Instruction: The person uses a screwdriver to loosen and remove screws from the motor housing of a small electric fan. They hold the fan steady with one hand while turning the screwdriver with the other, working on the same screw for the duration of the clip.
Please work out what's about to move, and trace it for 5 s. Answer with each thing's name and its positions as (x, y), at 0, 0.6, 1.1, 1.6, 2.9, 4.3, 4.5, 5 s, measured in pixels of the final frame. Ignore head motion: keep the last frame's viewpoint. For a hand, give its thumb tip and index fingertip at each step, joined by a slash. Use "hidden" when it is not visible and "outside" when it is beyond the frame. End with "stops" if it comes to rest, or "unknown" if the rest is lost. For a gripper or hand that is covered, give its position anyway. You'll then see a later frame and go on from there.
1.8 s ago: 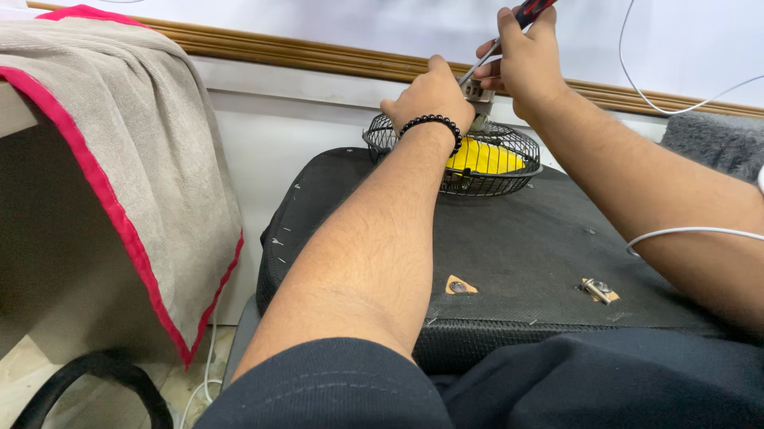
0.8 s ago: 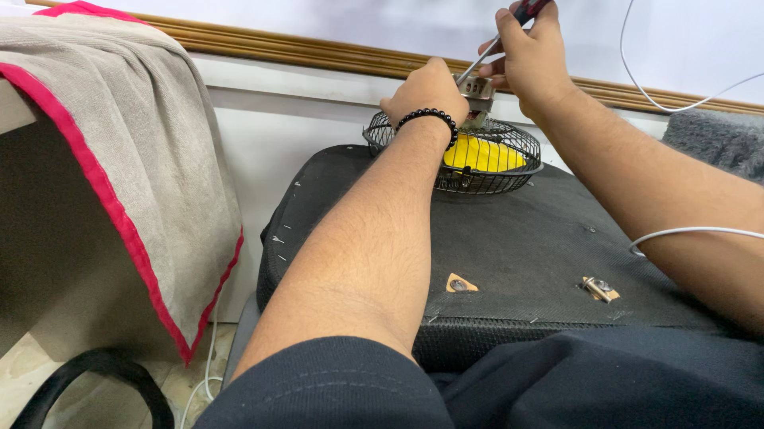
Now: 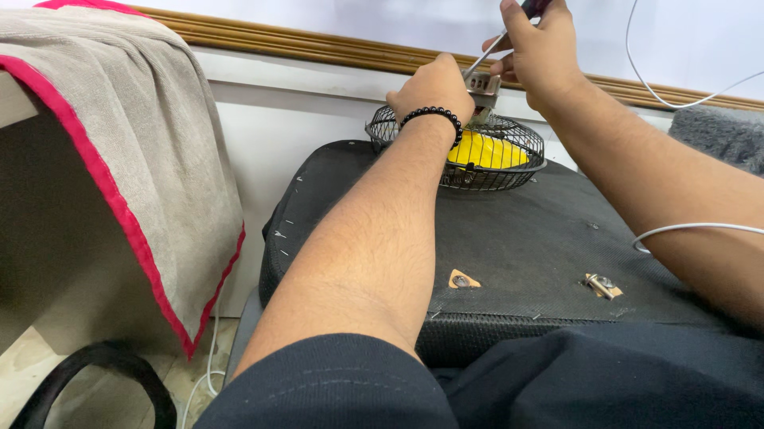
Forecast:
right hand: outside/(516, 7) (506, 5)/(515, 3) (516, 13)/(515, 5) (513, 31)/(516, 8) (509, 21)/(515, 14) (510, 9)/(525, 13) (536, 7)/(523, 10) (511, 8)/(525, 6)

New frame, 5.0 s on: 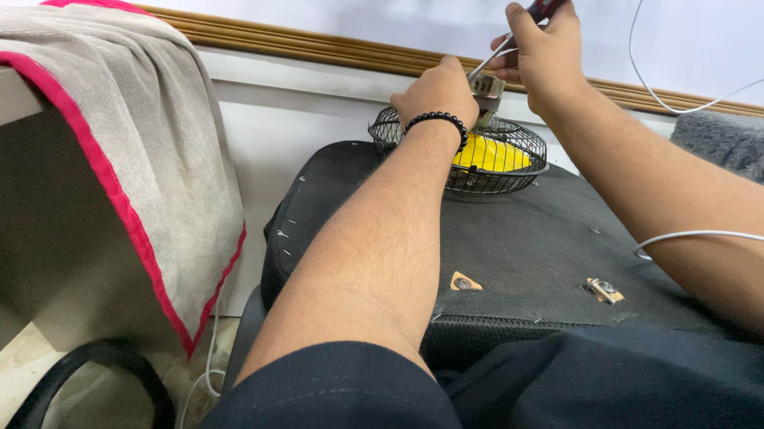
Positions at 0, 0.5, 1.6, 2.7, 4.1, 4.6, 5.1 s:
red and black screwdriver: (529, 18) (518, 26) (529, 16) (559, 26) (552, 33) (544, 32) (538, 34)
left hand: (460, 99)/(453, 81) (465, 98)/(451, 75) (465, 99)/(449, 65) (470, 97)/(465, 85) (482, 106)/(458, 58) (485, 115)/(463, 59) (479, 111)/(462, 71)
right hand: (514, 9)/(528, 7) (524, 15)/(528, 8) (522, 10)/(531, 9) (557, 9)/(559, 13) outside/(572, 5) outside/(564, 4) outside/(555, 4)

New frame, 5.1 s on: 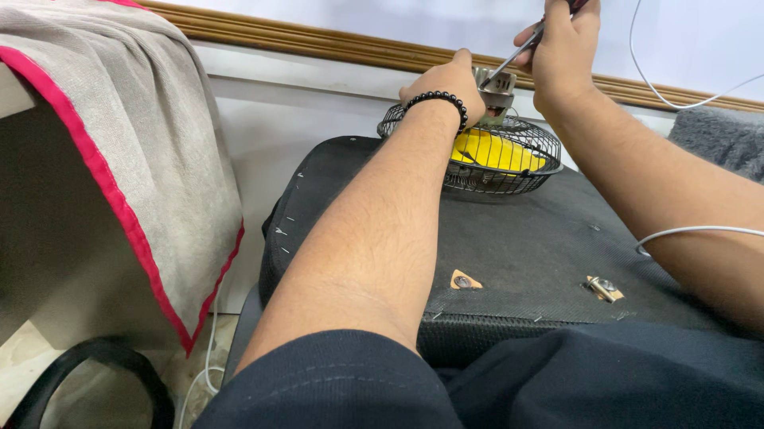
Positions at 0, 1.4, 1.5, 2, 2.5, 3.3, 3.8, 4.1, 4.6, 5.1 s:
red and black screwdriver: (540, 30) (542, 28) (542, 28) (540, 29) (536, 28) (530, 16) (536, 16) (527, 19) (538, 25) (527, 18)
right hand: outside outside outside outside outside outside outside/(534, 2) outside (553, 2)/(537, 9) outside

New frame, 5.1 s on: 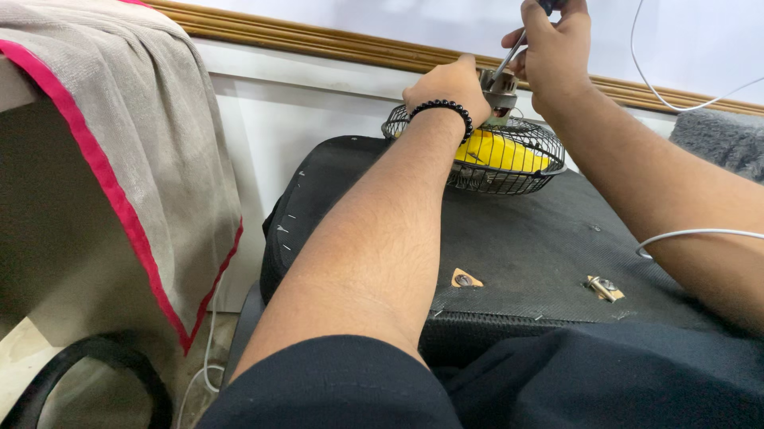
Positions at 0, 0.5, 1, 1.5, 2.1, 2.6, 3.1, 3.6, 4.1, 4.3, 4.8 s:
red and black screwdriver: (531, 23) (536, 27) (533, 25) (539, 24) (539, 19) (544, 21) (548, 33) (549, 35) (550, 40) (559, 37) (570, 49)
right hand: (529, 3)/outside outside/(539, 11) outside/(536, 9) outside/(544, 11) (528, 2)/(537, 11) (561, 8)/(557, 0) (565, 27)/outside (563, 26)/(585, 2) (569, 3)/(577, 7) (585, 0)/(598, 1) (593, 21)/(594, 23)

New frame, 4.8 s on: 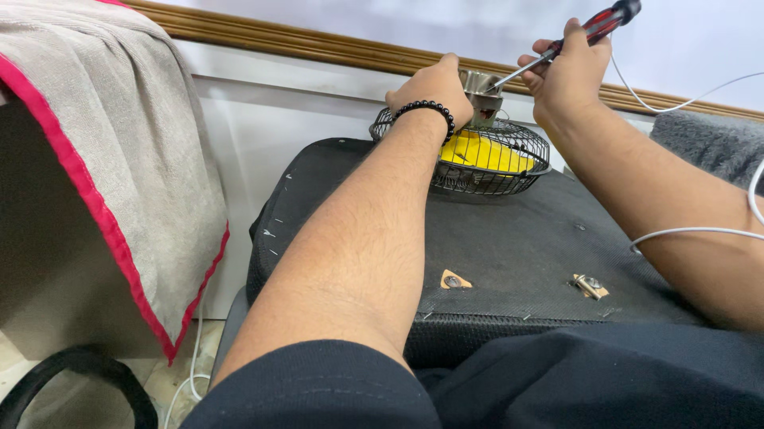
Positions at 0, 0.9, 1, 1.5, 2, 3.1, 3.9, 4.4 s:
red and black screwdriver: (555, 50) (569, 46) (568, 49) (568, 48) (566, 47) (553, 36) stops
small black wire-cage fan with yellow blades: (466, 142) (463, 141) (464, 141) (465, 141) (468, 143) (475, 147) (482, 150) (488, 150)
left hand: (464, 110)/(453, 72) (465, 112)/(451, 67) (472, 117)/(449, 71) (443, 109)/(438, 90) (455, 103)/(446, 93) (488, 118)/(444, 62) (489, 113)/(460, 86) (508, 115)/(466, 86)
right hand: (577, 22)/(578, 25) (591, 16)/(617, 3) (589, 17)/(622, 1) (585, 21)/(619, 6) (588, 16)/(624, 0) (573, 8)/outside (561, 10)/outside (564, 8)/outside

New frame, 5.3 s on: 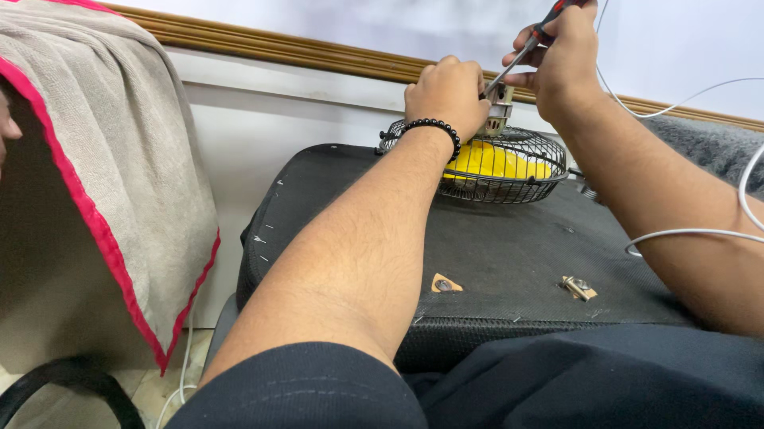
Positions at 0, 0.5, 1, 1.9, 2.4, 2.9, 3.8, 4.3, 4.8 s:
right hand: (555, 25)/(558, 3) (528, 17)/(558, 2) (519, 33)/(554, 8) (555, 31)/(545, 18) (529, 22)/outside (548, 34)/(568, 2) (536, 26)/(547, 21) (553, 34)/(546, 25) (532, 33)/(543, 32)

